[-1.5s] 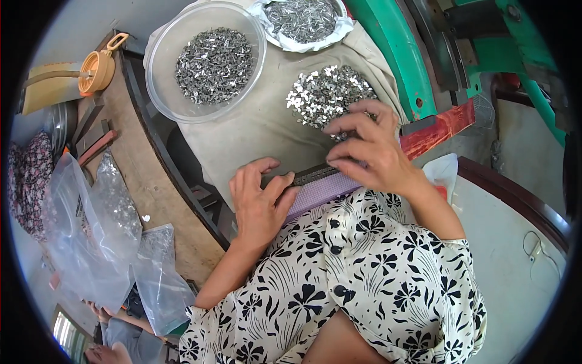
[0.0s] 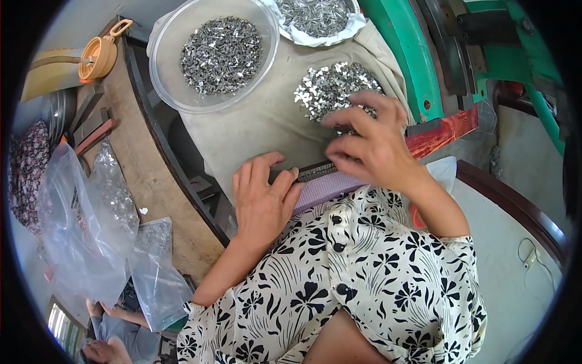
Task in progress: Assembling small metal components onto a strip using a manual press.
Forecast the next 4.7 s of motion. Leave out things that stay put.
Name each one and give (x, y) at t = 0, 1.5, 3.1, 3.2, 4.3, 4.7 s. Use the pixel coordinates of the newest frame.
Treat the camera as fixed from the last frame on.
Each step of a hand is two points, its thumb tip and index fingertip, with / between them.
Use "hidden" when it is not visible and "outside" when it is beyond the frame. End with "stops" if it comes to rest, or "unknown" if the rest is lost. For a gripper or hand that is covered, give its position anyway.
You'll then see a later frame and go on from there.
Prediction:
slotted dark metal jig bar: (309, 171) (320, 169) (328, 170) (328, 170) (327, 171) (319, 173)
left hand: (296, 189)/(293, 173) (306, 183)/(307, 176) (297, 190)/(300, 174) (297, 191)/(300, 175) (301, 189)/(303, 182) (301, 190)/(300, 178)
right hand: (338, 158)/(341, 156) (338, 175)/(334, 169) (359, 174)/(362, 160) (359, 175)/(362, 160) (359, 175)/(360, 161) (341, 184)/(338, 177)

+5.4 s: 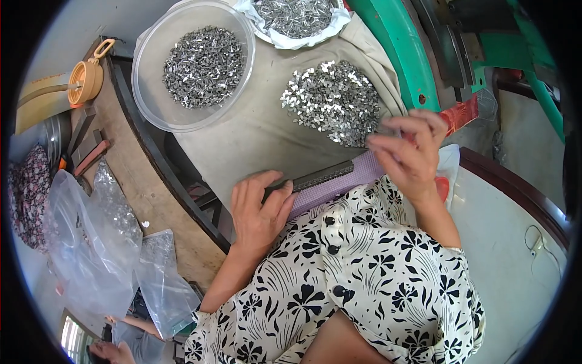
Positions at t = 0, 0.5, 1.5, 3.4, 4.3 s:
left hand: (290, 196)/(287, 188) (288, 193)/(285, 182) (289, 193)/(286, 180) outside (302, 4)/outside
right hand: (373, 147)/(373, 139) (314, 29)/(318, 18) (281, 16)/(285, 10) outside outside/(313, 7)

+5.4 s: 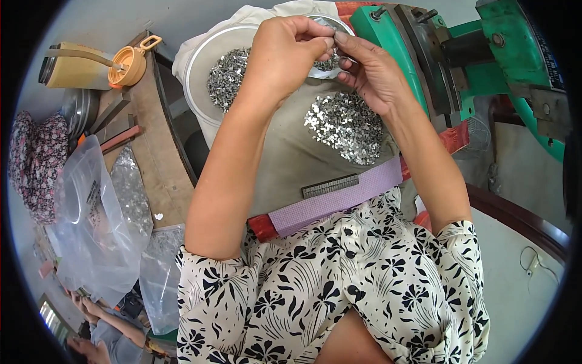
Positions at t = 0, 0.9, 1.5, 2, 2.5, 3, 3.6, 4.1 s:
slotted dark metal jig bar: (330, 186) (330, 186) (330, 186) (317, 191) (310, 193) stops
small bunch of thin metal pins: (332, 36) (336, 126) (323, 159) (316, 168) (310, 180) (300, 188) stops
left hand: (330, 40)/(329, 37) (322, 142)/(330, 123) (314, 169)/(315, 162) (301, 207)/(296, 189) (294, 209)/(290, 195) (297, 206)/(294, 195) stops
right hand: (337, 35)/(326, 41) (332, 130)/(332, 138) (324, 156)/(323, 163) (324, 170)/(324, 163) (316, 183)/(315, 177) (307, 191)/(307, 183) stops

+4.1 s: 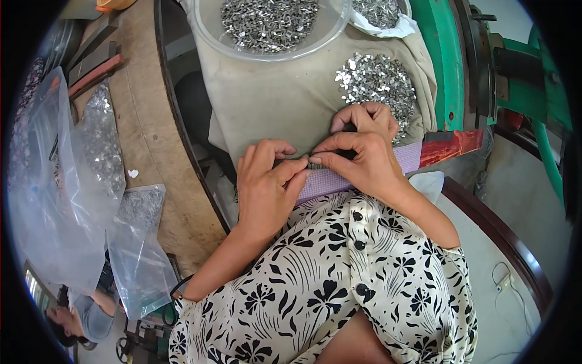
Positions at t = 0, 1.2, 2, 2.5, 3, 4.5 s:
slotted dark metal jig bar: (316, 163) (324, 161) (323, 162) (323, 161) (326, 161) (333, 160)
small bunch of thin metal pins: (311, 157) (335, 154) (331, 154) (335, 155) (348, 154) (365, 152)
right hand: (320, 162)/(322, 149) (340, 160)/(346, 149) (335, 161)/(341, 149) (343, 161)/(346, 148) (352, 161)/(356, 148) (370, 159)/(373, 150)

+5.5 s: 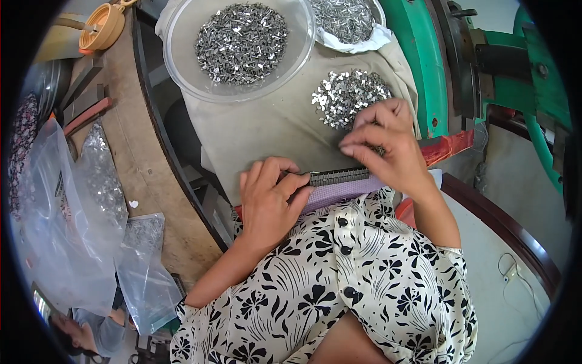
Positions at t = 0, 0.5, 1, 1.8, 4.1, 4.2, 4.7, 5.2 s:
slotted dark metal jig bar: (329, 177) (319, 179) (322, 179) (326, 179) (324, 177) (317, 178) (323, 177) (328, 180)
flat gray metal cover strip: (428, 142) (428, 142) (428, 142) (428, 142) (379, 179) (355, 180) (333, 181) (336, 177)
small bunch of thin metal pins: (342, 147) (320, 174) (319, 173) hidden hidden hidden hidden hidden
right hand: (348, 153)/(349, 145) (329, 179)/(331, 170) (331, 178)/(329, 168) (411, 169)/(417, 160) (389, 189)/(397, 173) (369, 189)/(372, 174) (349, 189)/(348, 174) (360, 185)/(364, 167)

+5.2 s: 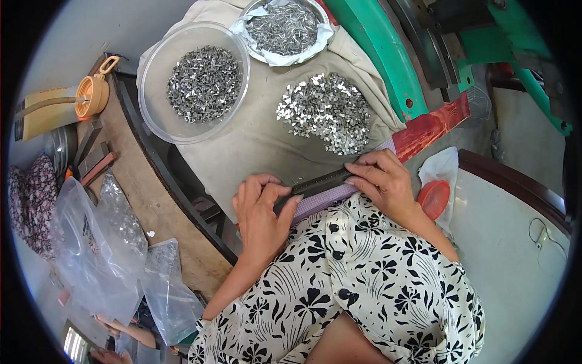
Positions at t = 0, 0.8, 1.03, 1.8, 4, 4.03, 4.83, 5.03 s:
slotted dark metal jig bar: (318, 185) (373, 140) (430, 79) (437, 104) (412, 67) stops
flat gray metal cover strip: (320, 181) (384, 138) (441, 81) (444, 104) (417, 66) stops
left hand: (294, 200)/(285, 195) (356, 148)/(370, 132) (423, 68)/(434, 58) (444, 74)/(441, 71) (418, 94)/(417, 34) (419, 97)/(416, 32) (415, 93)/(412, 28) (415, 95)/(411, 30)
right hand: (352, 183)/(351, 165) (410, 157)/(420, 144) (459, 118)/(470, 111) (454, 124)/(462, 122) (490, 93)/(492, 93) (504, 104)/(508, 105) unknown

